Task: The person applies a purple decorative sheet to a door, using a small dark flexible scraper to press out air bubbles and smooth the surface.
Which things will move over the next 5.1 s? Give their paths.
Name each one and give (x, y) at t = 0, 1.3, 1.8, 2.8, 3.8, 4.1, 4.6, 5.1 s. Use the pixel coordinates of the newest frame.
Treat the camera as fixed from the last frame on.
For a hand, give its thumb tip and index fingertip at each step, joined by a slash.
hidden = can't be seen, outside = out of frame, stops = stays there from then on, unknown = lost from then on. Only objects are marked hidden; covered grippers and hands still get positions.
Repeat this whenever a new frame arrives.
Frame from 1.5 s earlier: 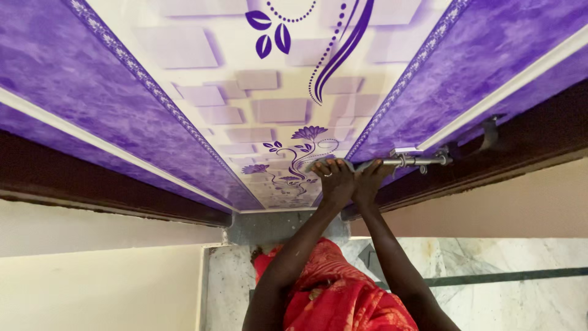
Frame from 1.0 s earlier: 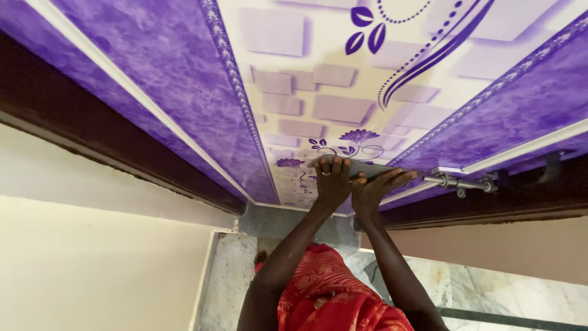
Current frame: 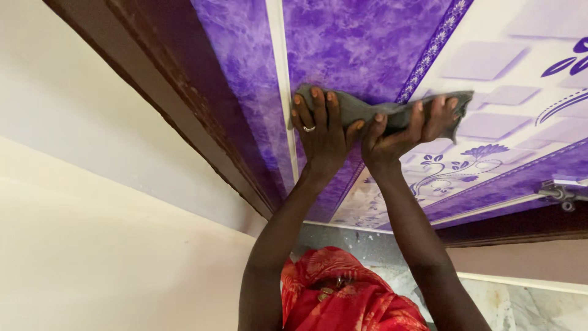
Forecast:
dark grey flexible sheet (scraper): (381, 112) (374, 103) (368, 111) (410, 129) (493, 152) (532, 166) (563, 179) (579, 177)
left hand: (363, 122)/(331, 94) (365, 129)/(357, 93) (356, 118)/(338, 94) (366, 126)/(349, 117) (440, 153)/(424, 146) (468, 162)/(465, 154) (492, 183)/(491, 168) (519, 185)/(523, 168)
right hand: (385, 115)/(419, 105) (369, 104)/(407, 94) (372, 121)/(406, 102) (412, 126)/(481, 132) (502, 149)/(578, 151) (568, 162)/outside outside outside

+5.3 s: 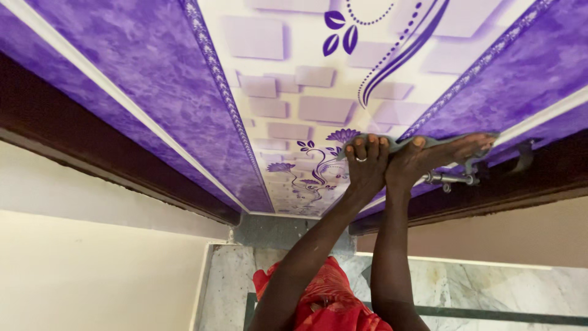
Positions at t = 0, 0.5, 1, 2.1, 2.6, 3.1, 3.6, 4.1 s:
dark grey flexible sheet (scraper): (413, 143) (369, 128) (268, 109) (222, 169) (232, 177) (242, 176) (283, 168) (326, 162)
left hand: (384, 154)/(382, 138) (354, 140)/(341, 122) (268, 117)/(240, 98) (216, 179)/(200, 164) (233, 184)/(207, 168) (244, 184)/(208, 177) (273, 177)/(247, 167) (309, 174)/(291, 162)
right hand: (420, 141)/(477, 142) (379, 129)/(432, 128) (258, 106)/(315, 101) (201, 168)/(244, 166) (214, 177)/(260, 175) (235, 177)/(282, 174) (281, 168)/(332, 161) (334, 161)/(382, 155)

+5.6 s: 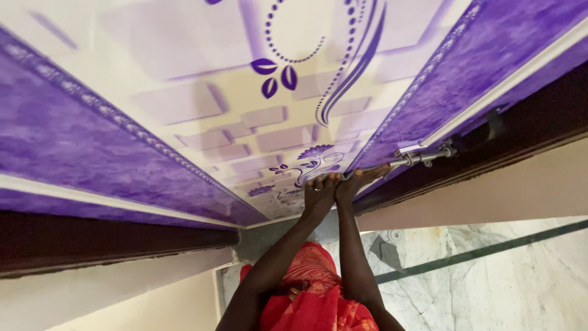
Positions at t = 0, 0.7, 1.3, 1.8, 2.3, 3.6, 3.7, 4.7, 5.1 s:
dark grey flexible sheet (scraper): (345, 177) (312, 182) (239, 189) (193, 185) (174, 189) (164, 217) (175, 221) (280, 206) (305, 192)
left hand: (332, 184)/(337, 171) (301, 189)/(303, 179) (237, 195)/(229, 187) (190, 197)/(176, 184) (167, 204)/(154, 192) (143, 225)/(150, 219) (146, 227)/(156, 219) (275, 213)/(261, 198) (295, 199)/(288, 187)
right hand: (358, 172)/(384, 166) (324, 179)/(356, 173) (228, 197)/(268, 182) (169, 191)/(209, 174) (162, 189)/(204, 176) (146, 224)/(189, 205) (154, 225)/(199, 209) (271, 203)/(312, 194) (312, 187)/(339, 179)

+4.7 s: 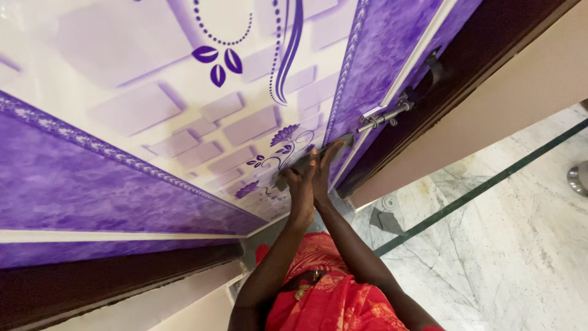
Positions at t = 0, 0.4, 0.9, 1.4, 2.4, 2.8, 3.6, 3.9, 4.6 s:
dark grey flexible sheet (scraper): (314, 159) (334, 139) (306, 145) (189, 174) (156, 191) (166, 192) (177, 183) (184, 183) (202, 166)
left hand: (314, 163)/(292, 160) (330, 144)/(316, 142) (280, 156)/(275, 151) (153, 208)/(128, 190) (183, 178)/(119, 194) (194, 179)/(139, 192) (192, 182)/(149, 189) (191, 181)/(152, 190) (228, 173)/(191, 173)
right hand: (306, 157)/(340, 141) (341, 132)/(361, 123) (309, 146)/(343, 118) (201, 180)/(227, 138) (162, 202)/(186, 173) (145, 214)/(189, 166) (158, 193)/(206, 153) (169, 193)/(208, 153) (191, 177)/(233, 137)

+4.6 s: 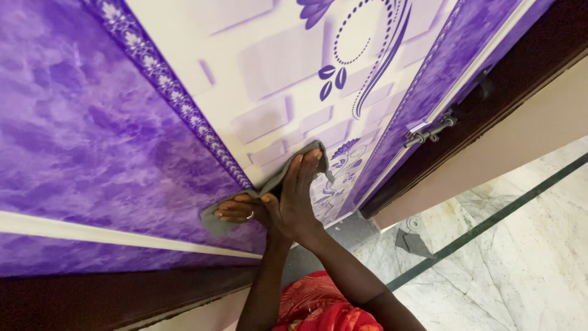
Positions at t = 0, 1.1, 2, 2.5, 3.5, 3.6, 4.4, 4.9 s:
dark grey flexible sheet (scraper): (268, 185) (369, 123) (389, 124) (355, 139) (192, 231) (197, 231) (215, 250) (224, 253)
left hand: (286, 191)/(255, 192) (346, 132)/(342, 127) (382, 131)/(370, 119) (351, 147)/(323, 143) (202, 230)/(153, 238) (206, 230)/(156, 239) (226, 249)/(176, 263) (247, 252)/(199, 266)
right hand: (263, 196)/(302, 157) (385, 122)/(429, 91) (412, 125)/(434, 100) (359, 151)/(386, 116) (199, 247)/(208, 215) (200, 247)/(210, 217) (225, 262)/(252, 227) (228, 262)/(263, 229)

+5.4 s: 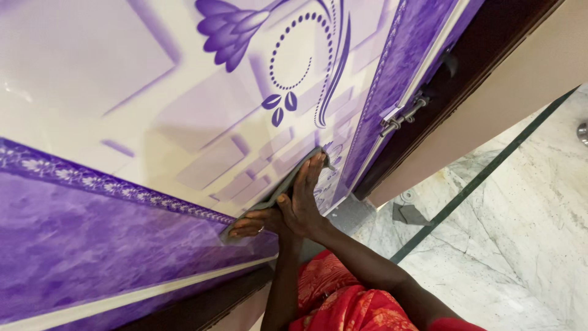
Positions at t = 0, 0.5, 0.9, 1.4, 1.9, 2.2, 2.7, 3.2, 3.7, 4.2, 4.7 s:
dark grey flexible sheet (scraper): (277, 192) (342, 140) (367, 115) (365, 119) (307, 149) (260, 169) (218, 244) (234, 236) (254, 224) (260, 220) (271, 212)
left hand: (301, 192)/(262, 205) (339, 148)/(310, 160) (363, 122)/(343, 124) (364, 149)/(339, 133) (303, 170)/(278, 169) (261, 177)/(228, 180) (224, 231)/(177, 262) (244, 234)/(204, 257) (257, 227)/(233, 238) (266, 217)/(237, 231) (281, 209)/(248, 224)
right hand: (279, 197)/(308, 164) (350, 135)/(382, 99) (383, 103)/(409, 70) (393, 105)/(412, 68) (305, 151)/(347, 109) (250, 175)/(297, 132) (213, 248)/(256, 207) (231, 244)/(266, 209) (253, 228)/(278, 200) (258, 223)/(284, 198) (272, 213)/(300, 187)

